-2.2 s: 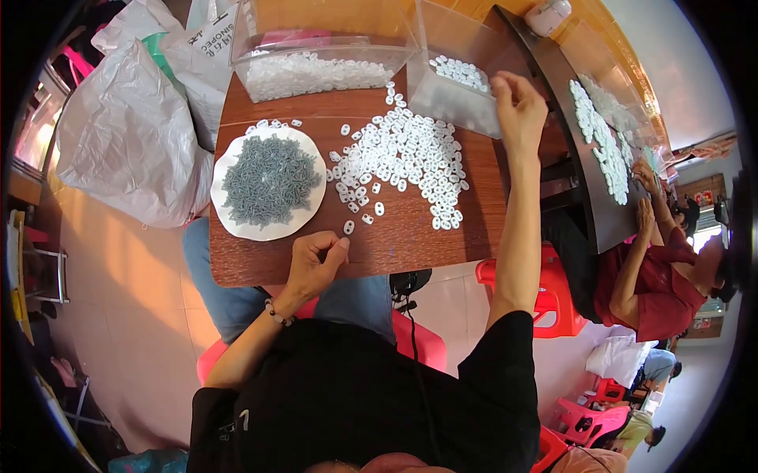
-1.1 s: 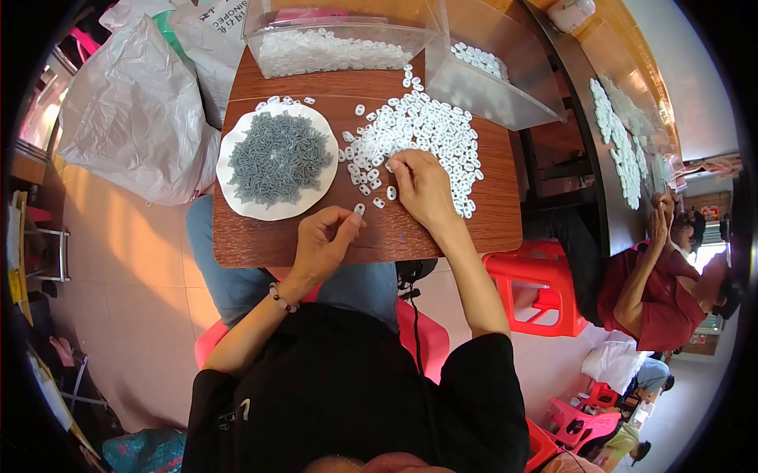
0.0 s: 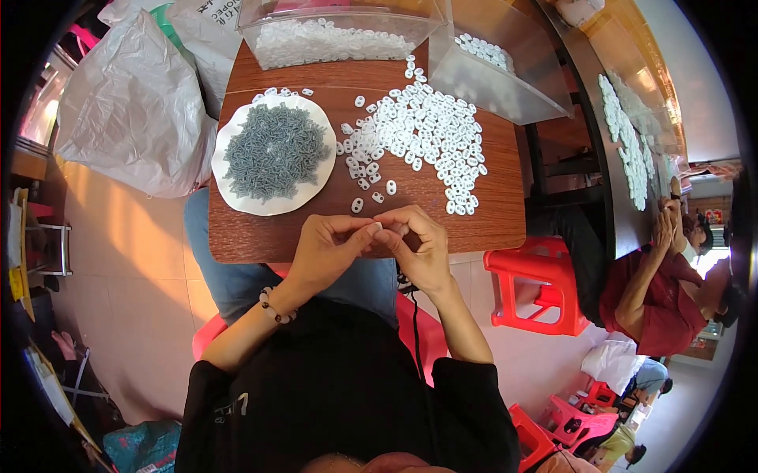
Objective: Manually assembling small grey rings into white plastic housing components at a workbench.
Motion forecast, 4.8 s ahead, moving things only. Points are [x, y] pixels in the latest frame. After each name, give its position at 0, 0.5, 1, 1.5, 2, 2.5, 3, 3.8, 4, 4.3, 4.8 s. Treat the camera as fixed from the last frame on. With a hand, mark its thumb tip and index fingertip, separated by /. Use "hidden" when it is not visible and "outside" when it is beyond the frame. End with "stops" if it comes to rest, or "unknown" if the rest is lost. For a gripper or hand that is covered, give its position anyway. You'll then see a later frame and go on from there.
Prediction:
small white plastic insert: [378, 225] [387, 225] [406, 221] [401, 223] [390, 213] [365, 223] hidden hidden hidden [387, 230] [395, 232]
left hand: [377, 229]/[381, 228] [384, 228]/[384, 230] [284, 168]/[282, 154] [289, 159]/[285, 155] [271, 144]/[274, 135] [349, 204]/[356, 195] [365, 229]/[370, 217] [373, 227]/[378, 231] [374, 230]/[378, 233] [371, 223]/[375, 226] [376, 230]/[380, 231]
right hand: [378, 235]/[382, 221] [390, 232]/[391, 229] [412, 221]/[411, 225] [407, 224]/[407, 226] [398, 213]/[396, 216] [373, 220]/[369, 210] [376, 239]/[373, 230] [389, 234]/[390, 230] [390, 236]/[390, 229] [390, 232]/[390, 221] [400, 234]/[398, 227]

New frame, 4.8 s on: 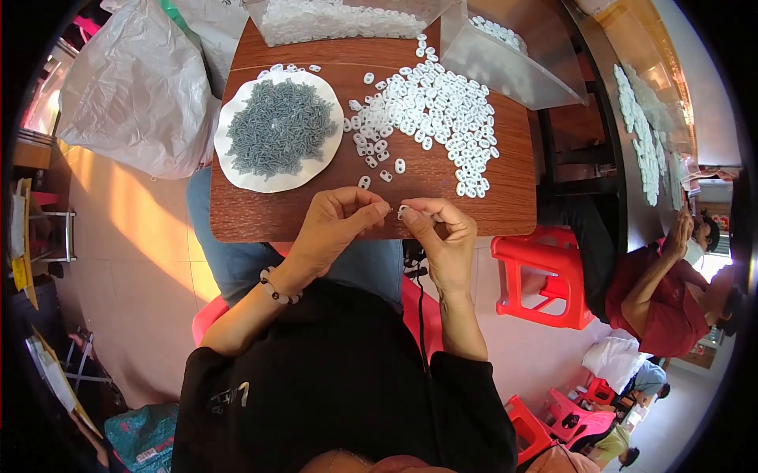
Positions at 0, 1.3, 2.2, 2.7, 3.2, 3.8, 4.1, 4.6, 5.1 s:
small white plastic insert: [403, 212] [393, 213] [389, 217] [386, 217] [393, 210] [394, 212] [392, 210] [408, 205] [462, 200]
left hand: [383, 209]/[387, 210] [384, 212]/[385, 214] [381, 215]/[383, 217] [382, 216]/[383, 218] [369, 201]/[381, 212] [381, 210]/[385, 211] [382, 210]/[385, 211] [365, 190]/[374, 189] [384, 187]/[382, 169]
right hand: [408, 214]/[406, 206] [399, 215]/[399, 210] [395, 218]/[393, 212] [392, 218]/[392, 211] [400, 212]/[398, 207] [399, 214]/[399, 209] [396, 214]/[397, 208] [412, 208]/[413, 201] [466, 203]/[467, 196]

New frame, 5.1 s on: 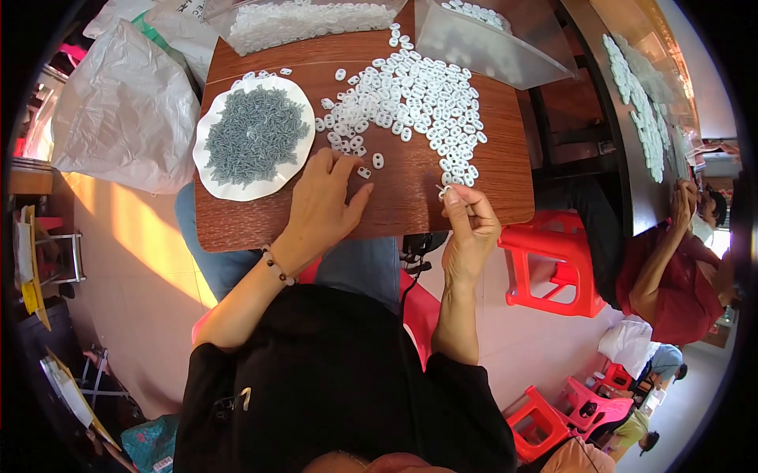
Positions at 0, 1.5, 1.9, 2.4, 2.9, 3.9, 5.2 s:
small white plastic insert: [445, 192] [405, 217] [397, 226] [391, 224] [392, 223] [389, 239] [409, 249]
white oval plastic housing: [378, 161] [384, 200] [380, 209] [378, 210] [378, 210] [379, 233] [407, 245]
left hand: [364, 185]/[359, 166] [373, 199]/[385, 191] [369, 208]/[381, 201] [368, 210]/[380, 203] [368, 210]/[379, 204] [367, 232]/[379, 223] [395, 246]/[403, 252]
right hand: [450, 194]/[451, 186] [417, 217]/[413, 218] [406, 224]/[405, 224] [401, 222]/[400, 224] [400, 221]/[400, 223] [390, 239]/[387, 210] [407, 263]/[394, 221]

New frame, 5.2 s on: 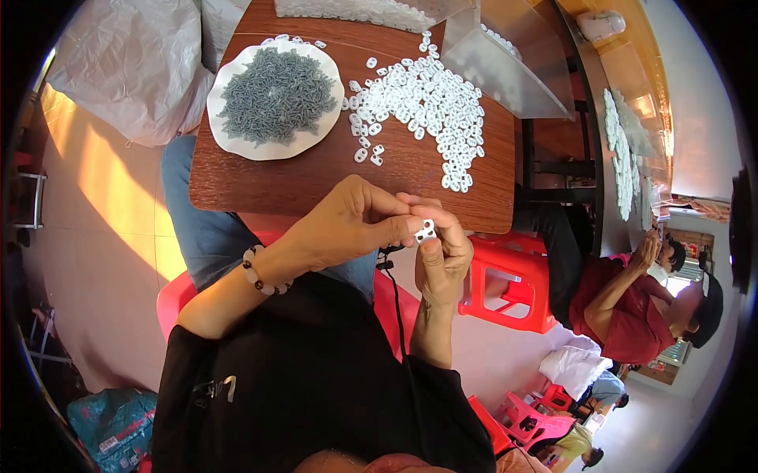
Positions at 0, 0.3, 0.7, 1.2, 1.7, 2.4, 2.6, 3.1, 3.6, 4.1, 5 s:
small white plastic insert: [428, 233] [426, 230] [424, 233] [425, 234] [423, 235] [420, 225] [419, 217] [412, 211] [409, 212] [406, 208] hidden
white oval plastic housing: [425, 229] [423, 226] [421, 228] [422, 232] [421, 233] [419, 223] [418, 217] [411, 210] [408, 212] [405, 208] [374, 169]
left hand: [419, 227]/[418, 236] [421, 232]/[409, 247] [424, 229]/[409, 250] [414, 234]/[409, 253] [412, 237]/[415, 246] [411, 230]/[412, 241] [411, 221]/[413, 234] [401, 207]/[410, 220] [397, 207]/[406, 218] [397, 206]/[405, 220] [361, 160]/[373, 165]
right hand: [429, 245]/[414, 206] [426, 244]/[411, 209] [432, 248]/[407, 201] [431, 247]/[404, 213] [426, 245]/[402, 219] [425, 233]/[403, 214] [430, 226]/[404, 202] [444, 215]/[400, 187] [426, 214]/[398, 187] [414, 212]/[394, 189] [373, 175]/[373, 159]

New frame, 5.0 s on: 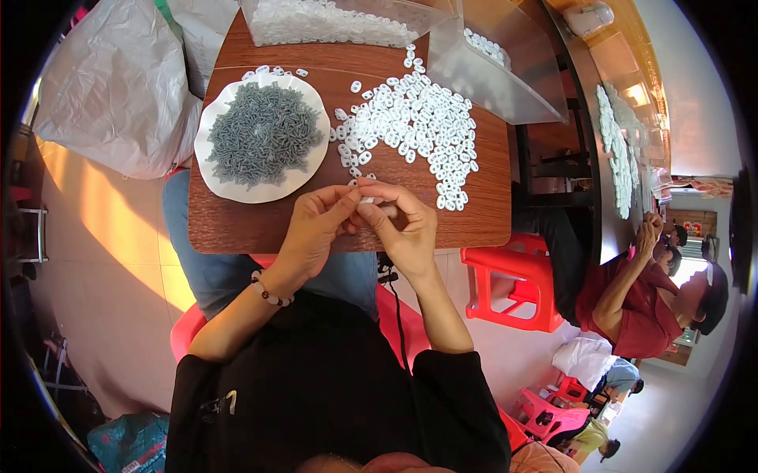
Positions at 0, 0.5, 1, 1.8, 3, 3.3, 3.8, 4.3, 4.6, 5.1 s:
small white plastic insert: [368, 191] [368, 191] [368, 191] [371, 189] [385, 231] [394, 231] hidden hidden hidden hidden
left hand: [353, 193]/[366, 196] [344, 206]/[348, 218] [346, 208]/[347, 219] [347, 205]/[350, 215] [344, 211]/[343, 206] [276, 143]/[272, 127] [272, 124]/[268, 125] [259, 113]/[258, 114] [277, 122]/[283, 120] [287, 139]/[293, 139]
right hand: [366, 208]/[365, 191] [534, 74]/[535, 75] [430, 144]/[434, 144] [371, 191]/[377, 183] [387, 232]/[387, 228] [397, 229]/[395, 222] [391, 229]/[389, 223] [385, 217]/[383, 213] [342, 171]/[332, 166] [303, 151]/[296, 153]

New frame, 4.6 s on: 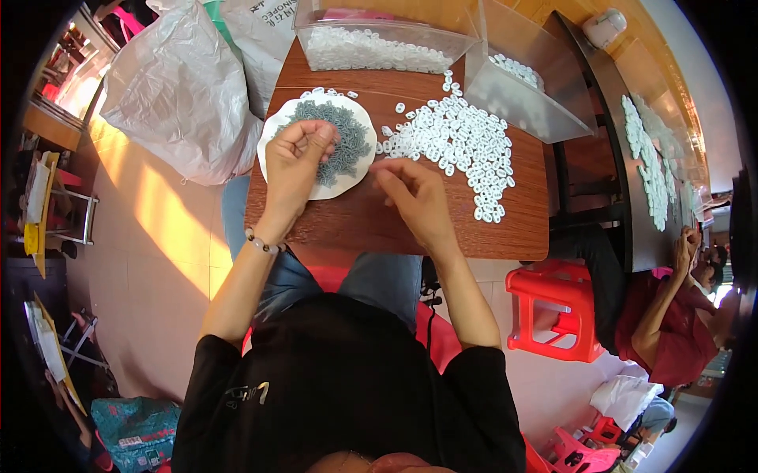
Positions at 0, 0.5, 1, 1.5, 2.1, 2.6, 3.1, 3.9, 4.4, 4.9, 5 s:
left hand: [330, 130]/[335, 130] [338, 144]/[343, 145] [316, 131]/[323, 150] [370, 181]/[375, 199] [390, 209]/[393, 217] [397, 220]/[402, 227] [398, 224]/[396, 230] [396, 227]/[395, 232] [394, 216]/[399, 226] [398, 225]/[401, 227] [399, 226]/[401, 228]
right hand: [384, 174]/[376, 171] [351, 154]/[346, 157] [344, 152]/[348, 148] [383, 193]/[385, 189] [414, 218]/[410, 206] [413, 225]/[409, 224] stops

